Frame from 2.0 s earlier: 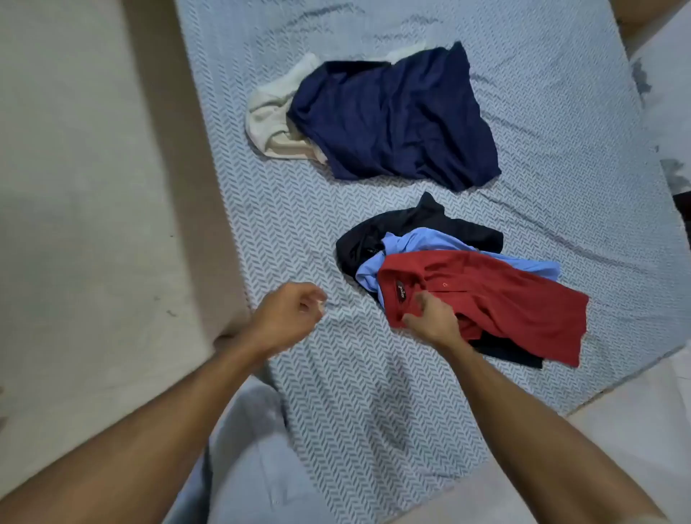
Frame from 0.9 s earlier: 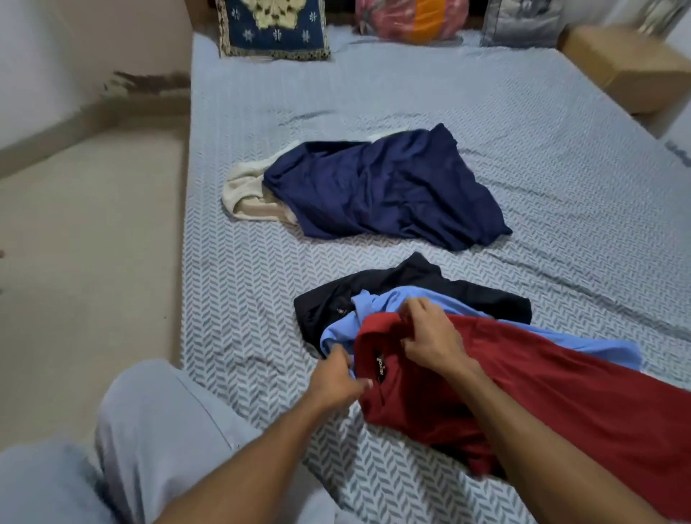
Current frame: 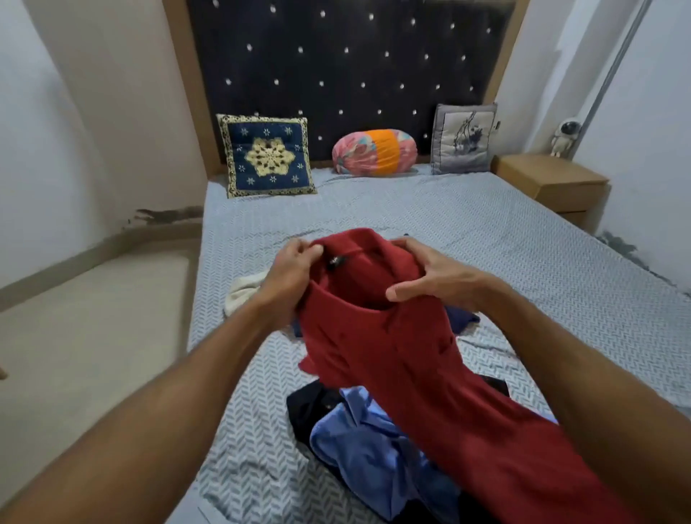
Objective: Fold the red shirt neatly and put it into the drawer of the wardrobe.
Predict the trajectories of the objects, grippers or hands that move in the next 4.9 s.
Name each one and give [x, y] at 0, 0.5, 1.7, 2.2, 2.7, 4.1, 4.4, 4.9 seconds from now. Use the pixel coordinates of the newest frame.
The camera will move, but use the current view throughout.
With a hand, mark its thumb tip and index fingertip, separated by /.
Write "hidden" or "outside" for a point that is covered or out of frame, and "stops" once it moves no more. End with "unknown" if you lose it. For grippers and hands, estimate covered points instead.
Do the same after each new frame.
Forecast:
red polo shirt: [432, 389] [365, 295] [311, 269] [321, 287] [311, 53] [319, 332] [324, 348] [322, 352]
left hand: [324, 247]/[320, 256] [300, 262]/[298, 250] [168, 160]/[168, 169] [223, 220]/[235, 212] outside [282, 454]/[294, 445] [269, 493]/[285, 481] [303, 490]/[318, 477]
right hand: [385, 295]/[378, 258] [324, 130]/[334, 132] [418, 199]/[429, 207] [415, 222]/[405, 216] outside [419, 432]/[411, 427] [439, 453]/[431, 454] [397, 457]/[398, 448]

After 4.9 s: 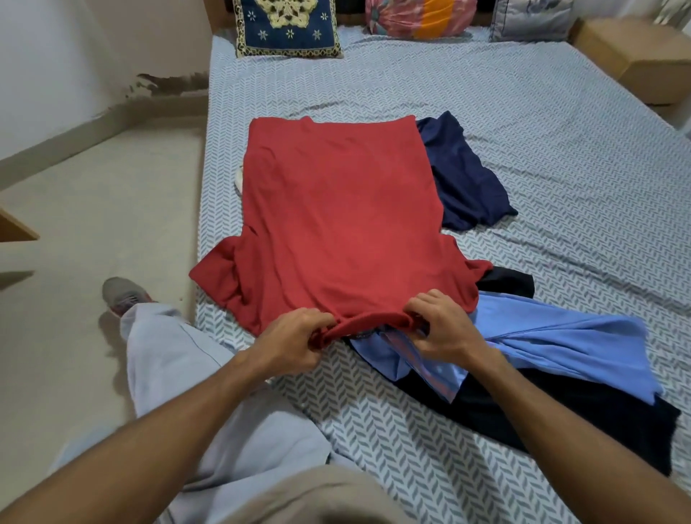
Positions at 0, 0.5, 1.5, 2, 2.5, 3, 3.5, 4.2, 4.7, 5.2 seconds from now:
red polo shirt: [340, 221] [341, 234] [327, 221] [332, 225] [353, 219] [359, 223] [361, 224] [365, 221] [359, 222] [347, 226]
left hand: [315, 348]/[330, 338] [278, 323]/[291, 311] [161, 294]/[151, 279] [204, 250]/[206, 238] [372, 277]/[370, 256] [394, 306]/[406, 303] [421, 331]/[421, 328] [424, 333]/[424, 335] [388, 263]/[401, 277] [352, 276]/[344, 271]
right hand: [410, 330]/[412, 322] [368, 332]/[376, 325] [232, 332]/[243, 316] [251, 331]/[248, 316] [318, 325]/[323, 316] [491, 286]/[487, 282] [505, 278]/[506, 277] [519, 284]/[519, 288] [425, 233]/[427, 228] [448, 315]/[434, 295]

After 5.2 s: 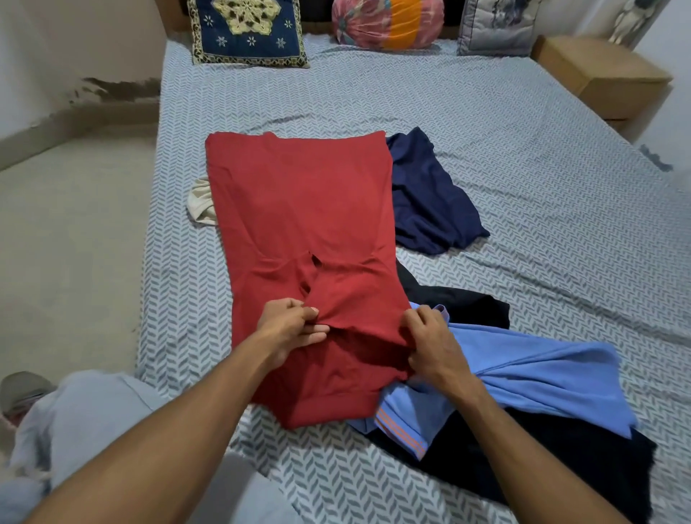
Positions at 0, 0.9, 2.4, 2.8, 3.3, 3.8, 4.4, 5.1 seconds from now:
red polo shirt: [311, 259] [291, 247] [318, 251] [314, 233] [329, 241] [319, 257] [318, 250] [322, 237]
left hand: [317, 315]/[308, 310] [282, 327]/[279, 307] [222, 164]/[207, 166] [229, 126]/[225, 124] [263, 137]/[262, 139] [248, 273]/[233, 270] [255, 324]/[244, 307] [285, 229]/[278, 231]
right hand: [421, 353]/[406, 331] [348, 327]/[357, 308] [264, 192]/[268, 191] [263, 197]/[273, 191] [271, 202]/[274, 193] [258, 229]/[267, 233] [283, 263]/[298, 270] [289, 183]/[282, 176]

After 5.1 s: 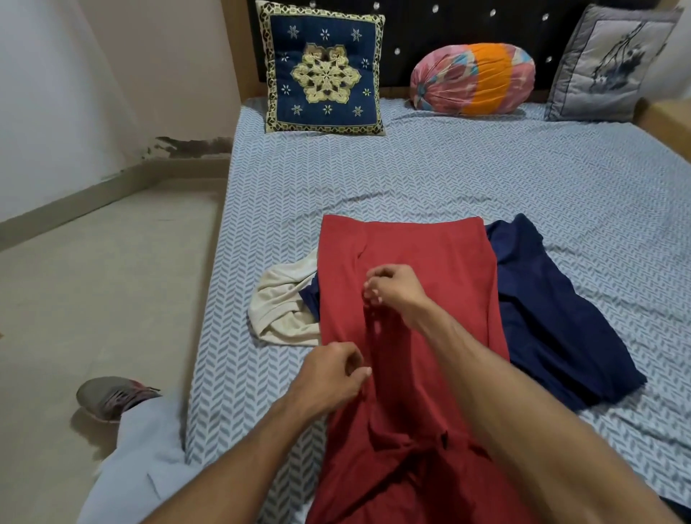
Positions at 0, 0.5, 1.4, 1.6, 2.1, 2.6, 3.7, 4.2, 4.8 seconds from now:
red polo shirt: [416, 373] [408, 352] [418, 393] [421, 404] [432, 440] [438, 455] [422, 402] [414, 396] [403, 395]
left hand: [372, 367]/[361, 367] [367, 344]/[350, 354] [362, 411]/[346, 412] [362, 465]/[334, 441] outside/[322, 510] outside/[369, 523] [511, 453]/[479, 424] [475, 470]/[476, 451] [467, 450]/[467, 445]
right hand: [373, 291]/[366, 284] [361, 227]/[366, 225] [370, 331]/[395, 330] [372, 440]/[395, 408] [418, 490]/[437, 471] [453, 476]/[480, 464] [496, 293]/[498, 294] [459, 243]/[465, 243] [396, 257]/[399, 247]

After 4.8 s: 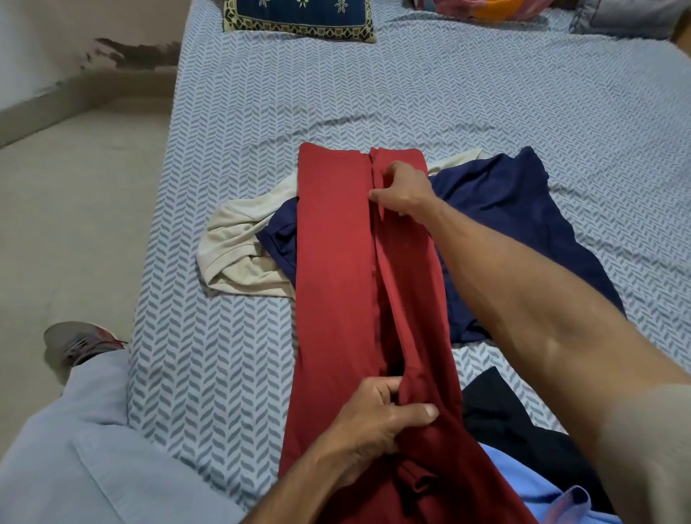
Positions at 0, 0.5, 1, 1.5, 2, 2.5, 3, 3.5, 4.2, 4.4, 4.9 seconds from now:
left hand: [436, 414]/[437, 407] [422, 431]/[425, 412] [395, 415]/[408, 423] [386, 458]/[410, 447] outside [450, 497]/[446, 469] [431, 507]/[454, 496] [353, 457]/[337, 456] outside/[312, 490] [336, 430]/[302, 425] [300, 187]/[301, 185]
right hand: [377, 195]/[382, 183] [370, 208]/[366, 187] [394, 348]/[386, 336] outside/[436, 479] [520, 428]/[509, 425] [533, 456]/[526, 412] [480, 510]/[453, 410] outside/[384, 474] outside [454, 479]/[454, 463] [414, 175]/[419, 166]

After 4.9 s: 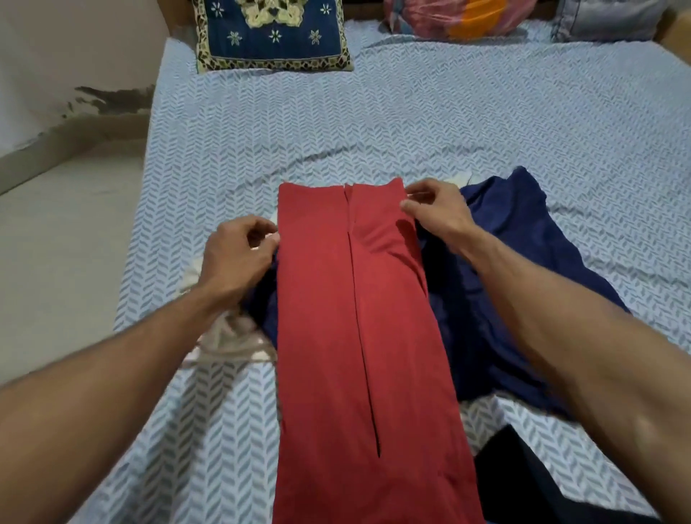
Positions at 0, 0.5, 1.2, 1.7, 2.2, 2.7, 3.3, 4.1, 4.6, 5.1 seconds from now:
red polo shirt: [367, 400] [364, 358] [367, 356] [368, 401] [370, 406] [373, 425] [382, 468] [386, 497] [387, 519] [390, 521]
left hand: [277, 235]/[278, 232] [301, 186]/[287, 183] [285, 174]/[270, 165] [277, 348]/[285, 331] [294, 260]/[273, 277] [304, 268]/[299, 262] [277, 382]/[274, 359] outside [306, 444]/[291, 464] outside/[319, 508]
right hand: [400, 208]/[405, 197] [399, 191]/[404, 193] [423, 178]/[430, 168] [467, 353]/[455, 342] [409, 256]/[430, 265] [407, 262]/[407, 266] [495, 345]/[503, 332] outside [452, 434]/[478, 454] [441, 513]/[445, 485]

